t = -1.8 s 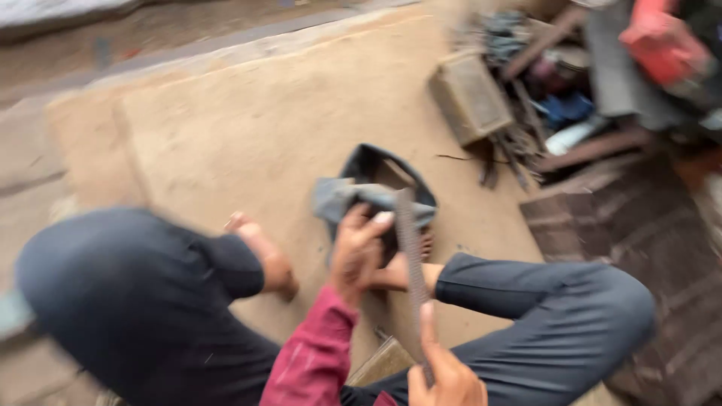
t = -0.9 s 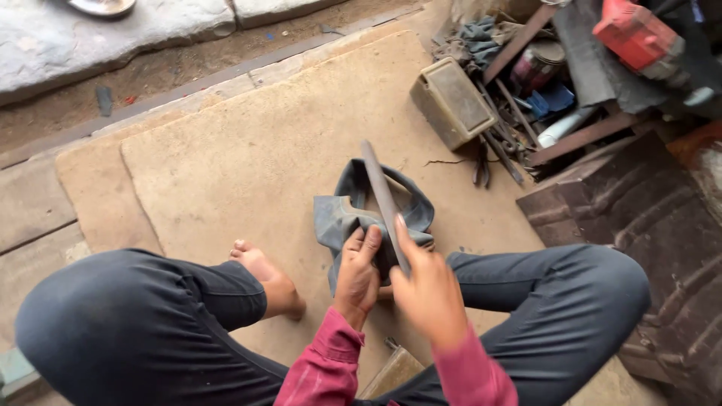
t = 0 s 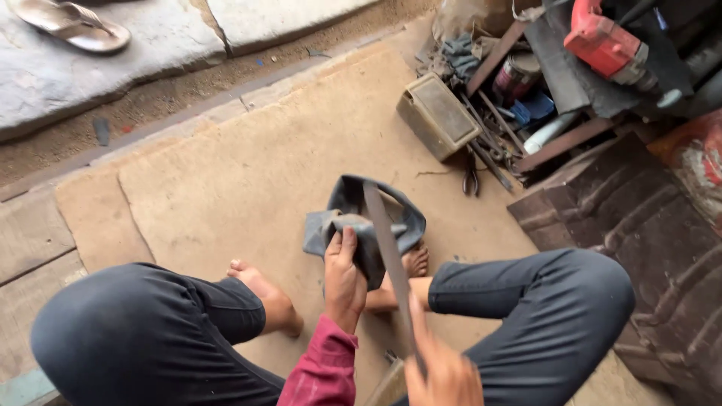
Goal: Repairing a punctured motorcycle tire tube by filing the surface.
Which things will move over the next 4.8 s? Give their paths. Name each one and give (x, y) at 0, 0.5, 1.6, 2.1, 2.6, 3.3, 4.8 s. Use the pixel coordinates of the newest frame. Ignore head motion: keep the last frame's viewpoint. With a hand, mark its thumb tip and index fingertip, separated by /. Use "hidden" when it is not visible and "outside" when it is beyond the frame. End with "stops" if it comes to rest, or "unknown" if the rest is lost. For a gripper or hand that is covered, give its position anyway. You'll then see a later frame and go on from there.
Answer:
grey rubber inner tube: (363, 228) (359, 228) (359, 231) (356, 228) (353, 228) (346, 217) (351, 226)
long metal file: (390, 257) (389, 209) (387, 216) (394, 278) (407, 244) (378, 254) (390, 202)
left hand: (348, 229)/(361, 224) (367, 232)/(380, 228) (375, 242)/(383, 238) (360, 236)/(372, 232) (345, 229)/(357, 221) (336, 222)/(345, 213) (374, 232)/(381, 232)
right hand: (416, 358)/(411, 291) (406, 283)/(405, 223) (410, 269)/(402, 225) (421, 329)/(412, 347) (418, 298)/(409, 308) (400, 303)/(405, 307) (402, 252)/(404, 267)

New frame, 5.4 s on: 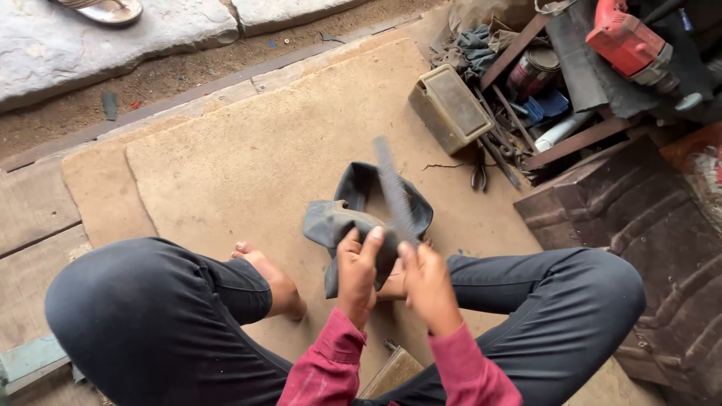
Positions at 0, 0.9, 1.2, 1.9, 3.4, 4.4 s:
grey rubber inner tube: (363, 221) (356, 225) (355, 219) (351, 212) (364, 218) (363, 220)
long metal file: (397, 203) (411, 250) (399, 231) (379, 255) (423, 214) (402, 212)
left hand: (377, 230)/(382, 228) (357, 232)/(356, 223) (378, 223)/(375, 212) (349, 219)/(359, 213) (377, 229)/(380, 226) (380, 230)/(374, 230)
right hand: (404, 253)/(401, 270) (419, 300)/(424, 300) (413, 290)/(418, 296) (390, 326)/(389, 286) (421, 274)/(432, 246) (411, 265)/(422, 232)

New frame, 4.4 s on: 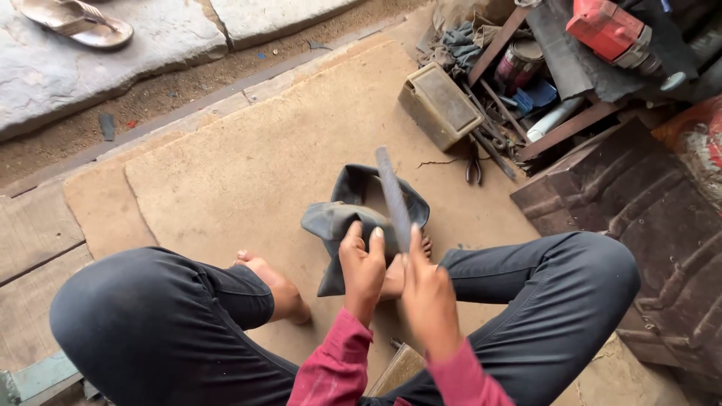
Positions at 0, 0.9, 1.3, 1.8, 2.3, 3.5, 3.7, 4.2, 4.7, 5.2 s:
grey rubber inner tube: (361, 220) (361, 219) (352, 216) (365, 222) (375, 225) (389, 217) (391, 210) (412, 147) (397, 176) (367, 212)
long metal file: (397, 209) (403, 210) (455, 191) (451, 203) (401, 221) (473, 152) (477, 133) (557, 131) (541, 112) (420, 139)
left hand: (378, 228)/(373, 229) (340, 217)/(342, 204) (404, 239)/(393, 237) (378, 233)/(384, 220) (365, 223)/(373, 219) (399, 247)/(391, 242) (382, 237)/(379, 230) (386, 228)/(364, 205) (367, 225)/(358, 209) (376, 222)/(366, 198)
right hand: (408, 260)/(418, 228) (383, 270)/(390, 257) (411, 248)/(426, 245) (427, 245)/(432, 242) (393, 291)/(403, 271) (434, 232)/(450, 225) (433, 217)/(452, 210) (476, 141)/(508, 155) (462, 167)/(487, 164) (401, 225)/(416, 211)

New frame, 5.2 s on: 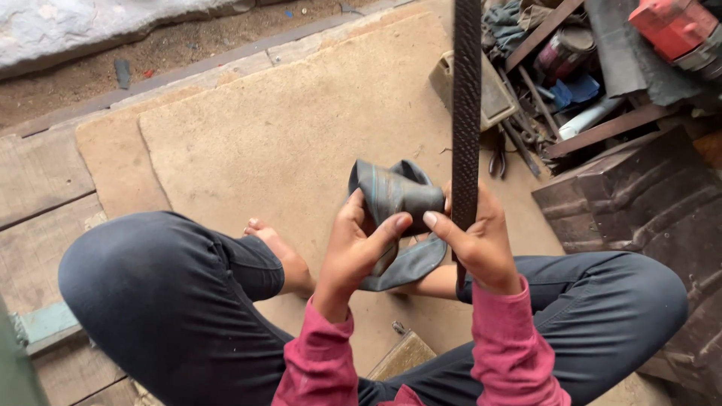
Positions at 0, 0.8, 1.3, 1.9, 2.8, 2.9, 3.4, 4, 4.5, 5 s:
grey rubber inner tube: (397, 203) (398, 193) (410, 192) (433, 164) (523, 91) (502, 108) (391, 197) (394, 201) (403, 203) (397, 200)
long metal file: (466, 130) (496, 119) (513, 108) (563, 100) (638, 144) (581, 138) (472, 161) (457, 165) (485, 164) (461, 180)
left hand: (409, 216)/(397, 188) (423, 226)/(393, 186) (433, 222)/(415, 194) (443, 240)/(430, 201) (457, 144)/(413, 91) (466, 203)/(432, 140) (409, 253)/(394, 232) (397, 219)/(392, 218) (398, 216)/(386, 220) (392, 211)/(390, 210)
right hand: (431, 220)/(450, 208) (447, 190)/(465, 173) (451, 177)/(473, 166) (499, 144)/(526, 132) (616, 97)/(647, 74) (592, 102)/(650, 88) (444, 191)/(454, 187) (425, 203)/(433, 197) (437, 217)/(453, 212) (417, 238)/(431, 233)

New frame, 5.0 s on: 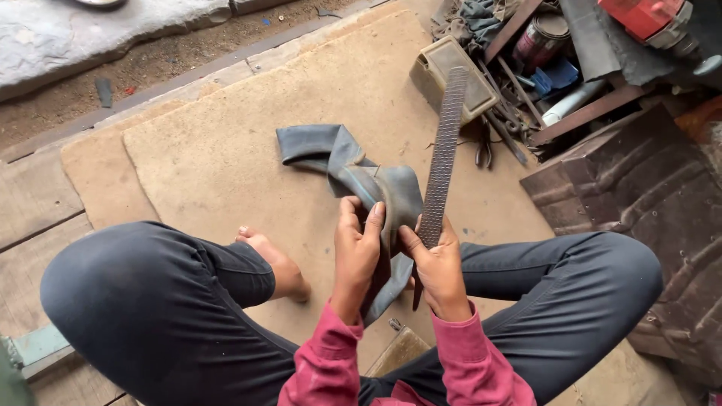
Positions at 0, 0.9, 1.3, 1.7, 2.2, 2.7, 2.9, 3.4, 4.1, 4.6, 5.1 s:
grey rubber inner tube: (381, 194) (356, 196) (358, 197) (360, 204) (361, 199) (359, 202) (355, 206) (360, 219) (362, 205) (356, 193) (353, 209)
long metal file: (442, 169) (395, 209) (402, 201) (415, 177) (420, 189) (389, 210) (383, 213) (399, 212) (472, 224) (405, 242) (418, 241)
left hand: (376, 205)/(375, 204) (353, 222)/(347, 233) (344, 215)/(339, 220) (347, 211)/(343, 221) (380, 238)/(372, 227) (354, 220)/(356, 221) (358, 218)/(354, 223) (320, 195)/(344, 193) (370, 227)/(374, 204) (383, 222)/(389, 202) (379, 242)/(386, 227)
right hand: (405, 230)/(418, 223) (375, 227)/(380, 225) (377, 229)/(388, 225) (385, 213)/(395, 210) (389, 208)/(396, 207) (364, 230)/(373, 227) (361, 237)/(368, 229) (378, 259)/(393, 251) (443, 277)/(440, 262) (424, 316)/(432, 272) (434, 307)/(433, 255)

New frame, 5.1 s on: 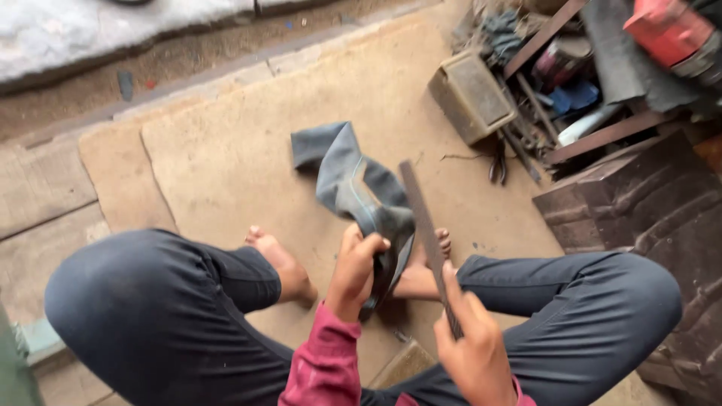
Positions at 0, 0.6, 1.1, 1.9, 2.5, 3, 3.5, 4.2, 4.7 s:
grey rubber inner tube: (363, 203) (374, 188) (364, 189) (361, 185) (363, 196) (356, 189) (367, 187) stops
long metal file: (430, 242) (444, 215) (409, 186) (377, 235) (402, 263) (394, 216) (400, 201) (403, 198) (406, 240)
left hand: (388, 239)/(396, 224) (391, 230)/(392, 222) (386, 219)/(393, 212) (357, 192)/(363, 207) (343, 200)/(368, 189) (386, 209)/(391, 213) (381, 210)/(392, 218) (387, 209)/(397, 213) (370, 204)/(395, 201)
right hand: (442, 311)/(445, 258) (455, 291)/(456, 240) (427, 248)/(428, 197) (406, 314)/(410, 273) (440, 332)/(445, 297) (431, 277)/(429, 257) (416, 278)/(423, 247) (419, 264)/(430, 224) (426, 304)/(410, 319)

